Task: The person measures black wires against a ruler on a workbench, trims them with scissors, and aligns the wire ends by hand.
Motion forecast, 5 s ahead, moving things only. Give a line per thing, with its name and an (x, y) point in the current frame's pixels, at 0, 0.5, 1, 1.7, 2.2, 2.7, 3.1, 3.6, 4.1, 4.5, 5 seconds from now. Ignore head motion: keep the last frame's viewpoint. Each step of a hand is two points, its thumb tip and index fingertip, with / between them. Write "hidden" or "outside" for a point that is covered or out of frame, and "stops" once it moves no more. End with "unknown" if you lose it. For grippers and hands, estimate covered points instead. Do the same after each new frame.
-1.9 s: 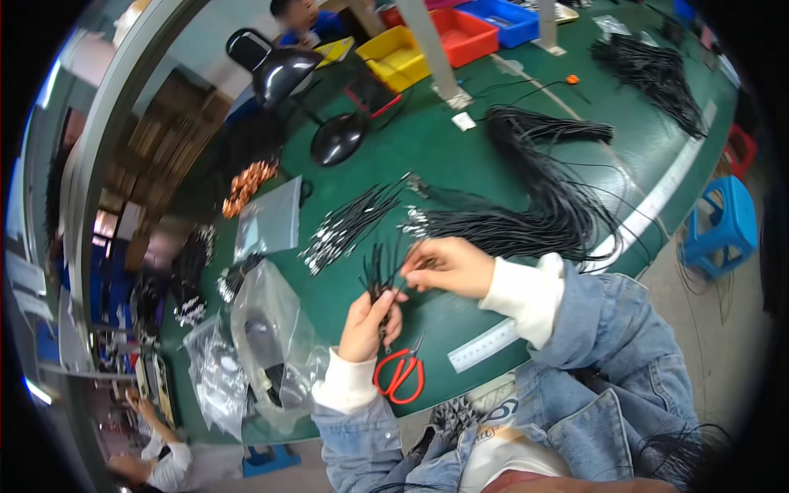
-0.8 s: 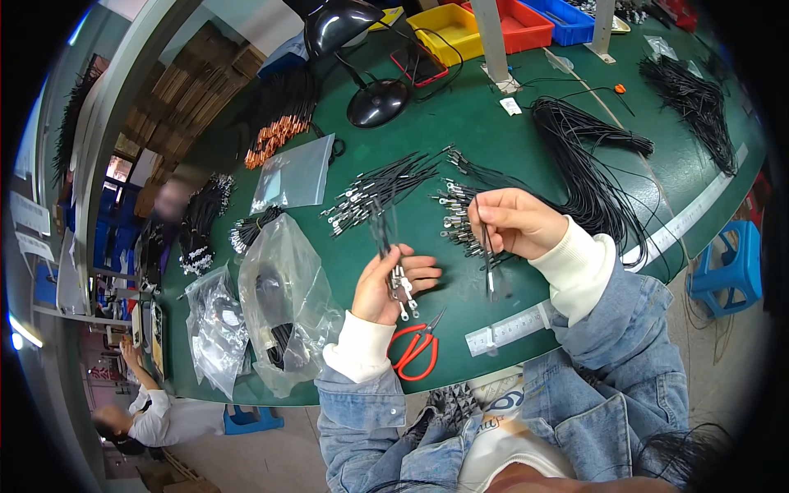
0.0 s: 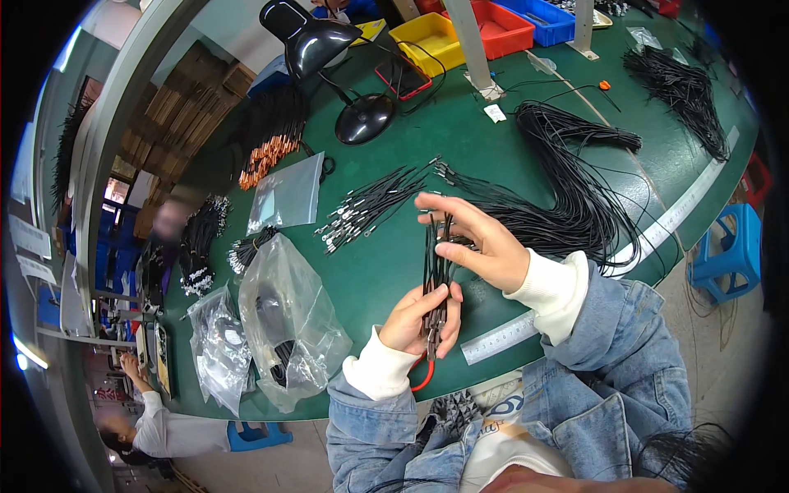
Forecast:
bunch of short black wires: (435, 277) (365, 273) (369, 220) (365, 302) hidden hidden hidden hidden hidden hidden hidden
small bunch of long black wires: hidden hidden hidden hidden hidden hidden hidden (487, 295) (470, 287) stops
red-handled scissors: (424, 370) (424, 370) (424, 370) (424, 370) (424, 370) (426, 350) (380, 353) stops
left hand: (441, 284)/(461, 294) (376, 253)/(392, 273) (378, 231)/(368, 245) unknown
right hand: (442, 252)/(425, 200) (433, 273)/(414, 250) (443, 284)/(432, 274) (519, 262)/(492, 192) (539, 233)/(504, 197) (516, 200)/(513, 185) (529, 205)/(523, 197) (509, 289)/(503, 279) (472, 291)/(477, 281) (474, 297)/(476, 284) (476, 300)/(473, 279)

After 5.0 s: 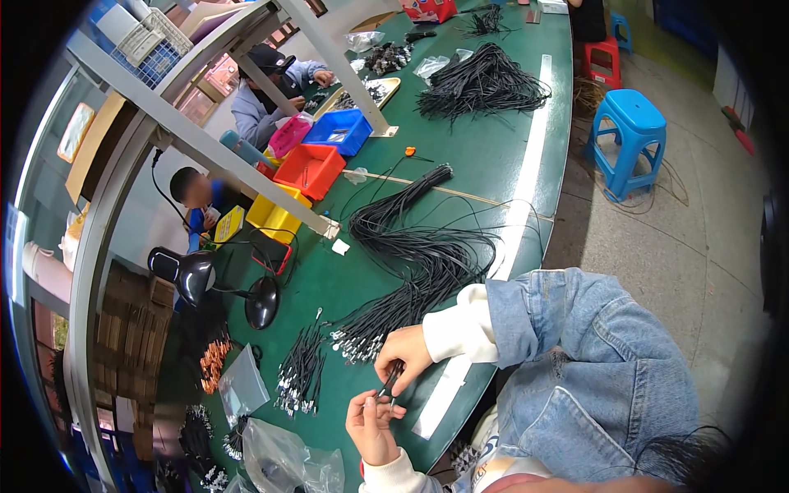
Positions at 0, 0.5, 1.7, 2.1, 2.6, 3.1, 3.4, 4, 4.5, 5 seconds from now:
small bunch of long black wires: (390, 383) (389, 385) (385, 384) (390, 384) (392, 382) (392, 383) (391, 385) (396, 385) (392, 374) (404, 402)
left hand: (368, 398)/(372, 392) (396, 403)/(375, 384) (390, 396)/(375, 384) (392, 398)/(371, 384) (394, 399)/(373, 384) (394, 401)/(374, 385) (394, 400)/(373, 384) (396, 401)/(373, 383) (385, 394)/(372, 383) (412, 418)/(385, 401)
right hand: (399, 393)/(392, 379) (400, 393)/(392, 380) (394, 375)/(390, 372) (400, 382)/(390, 376) unknown

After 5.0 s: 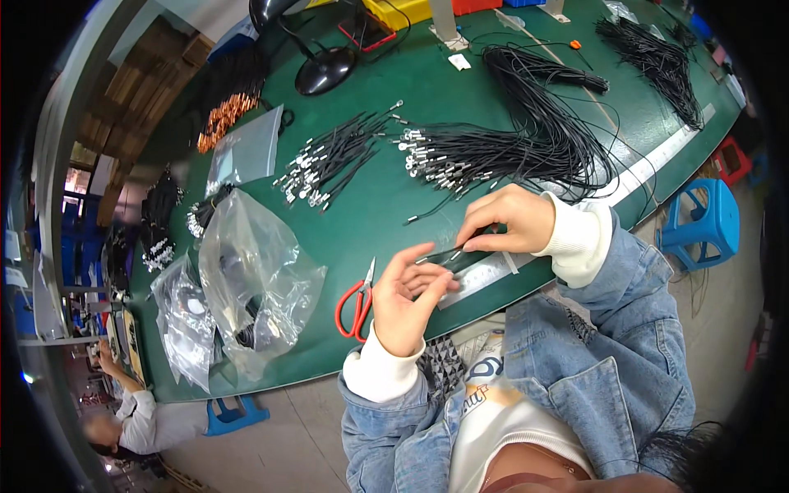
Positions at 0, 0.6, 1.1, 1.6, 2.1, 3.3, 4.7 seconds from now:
small bunch of long black wires: (449, 254) (466, 275) (468, 298) (453, 294) (450, 301) (452, 305) (443, 293)
left hand: (445, 278)/(423, 240) (453, 287)/(452, 280) (458, 314)/(454, 294) (434, 316)/(427, 303) (435, 316)/(433, 308) (436, 318)/(437, 318) (425, 312)/(432, 302)
right hand: (474, 250)/(462, 243) (491, 269)/(489, 261) (494, 297)/(488, 288) (474, 289)/(479, 287) (466, 295)/(470, 292) (472, 300)/(478, 290) (454, 292)/(464, 280)

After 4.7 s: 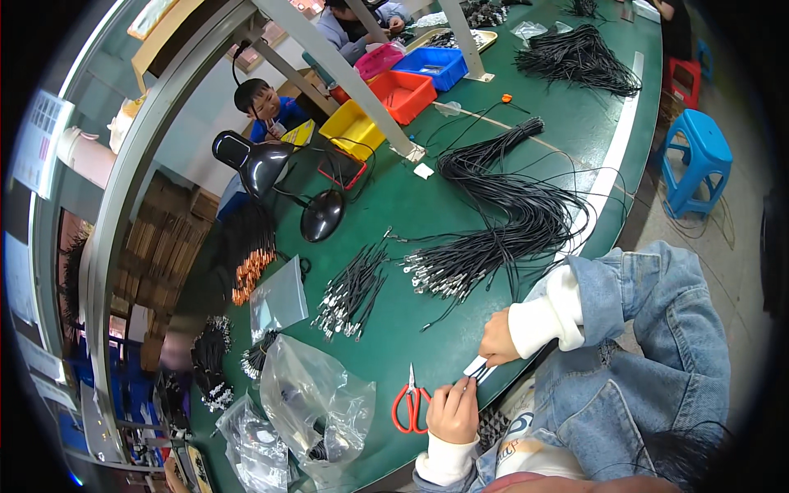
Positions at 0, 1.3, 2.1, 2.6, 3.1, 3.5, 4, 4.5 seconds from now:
small bunch of long black wires: (480, 371) (485, 371) (474, 373) (470, 380) (472, 388) stops
left hand: (469, 391)/(471, 381) (474, 394)/(475, 382) (479, 385)/(477, 374) (461, 401)/(461, 393) (462, 409)/(459, 399) stops

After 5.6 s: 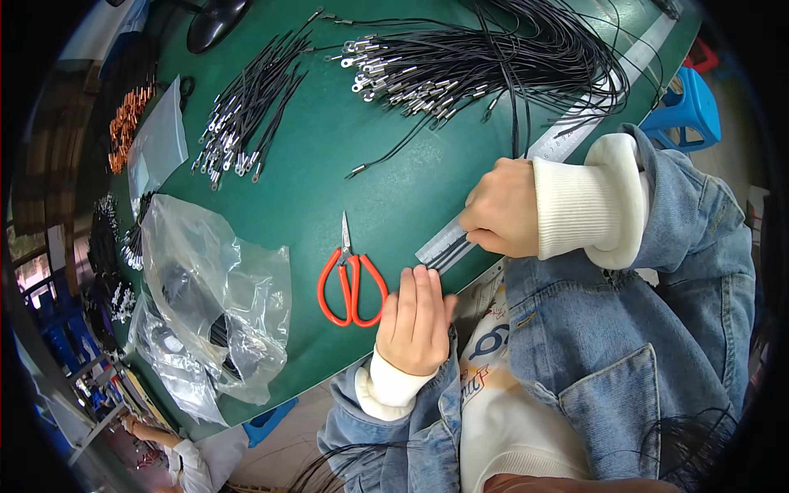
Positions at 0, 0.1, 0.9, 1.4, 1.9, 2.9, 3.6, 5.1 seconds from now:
small bunch of long black wires: (449, 253) (449, 252) (450, 255) (449, 254) (448, 249) (446, 254) (448, 251) (477, 229)
left hand: (440, 295)/(427, 273) (441, 298)/(428, 274) (429, 307)/(426, 281) (427, 303)/(428, 276) (425, 297)/(428, 269) (420, 306)/(422, 273) (427, 300)/(429, 271) (430, 298)/(435, 270)
right hand: (478, 230)/(491, 227) (481, 230)/(493, 227) (485, 232)/(499, 225) (484, 231)/(496, 225) (483, 227)/(492, 225) (479, 230)/(493, 222) (479, 228)/(494, 223) (527, 199)/(539, 208)

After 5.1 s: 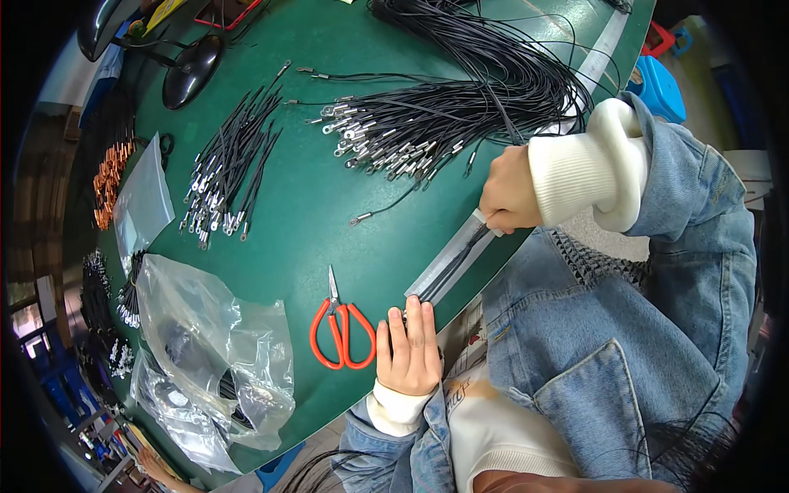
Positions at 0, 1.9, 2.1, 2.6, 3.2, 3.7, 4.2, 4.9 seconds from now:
small bunch of long black wires: (454, 263) (450, 262) (453, 263) (451, 264) (453, 264) (437, 252) (411, 244) (398, 266)
red-handled scissors: (340, 325) (340, 325) (340, 325) (340, 325) (340, 325) (335, 317) (405, 383) (476, 295)
left hand: (419, 331)/(420, 305) (418, 334)/(416, 312) (413, 333)/(415, 312) (412, 332)/(413, 312) (415, 330)/(415, 311) (344, 346)/(323, 328) (422, 362)/(415, 343) (475, 305)/(466, 270)
right hand: (496, 228)/(509, 233) (498, 211)/(519, 205) (496, 210)/(516, 207) (498, 204)/(517, 200) (505, 207)/(520, 198) (491, 206)/(502, 210) (477, 215)/(493, 229) (470, 232)/(479, 243)

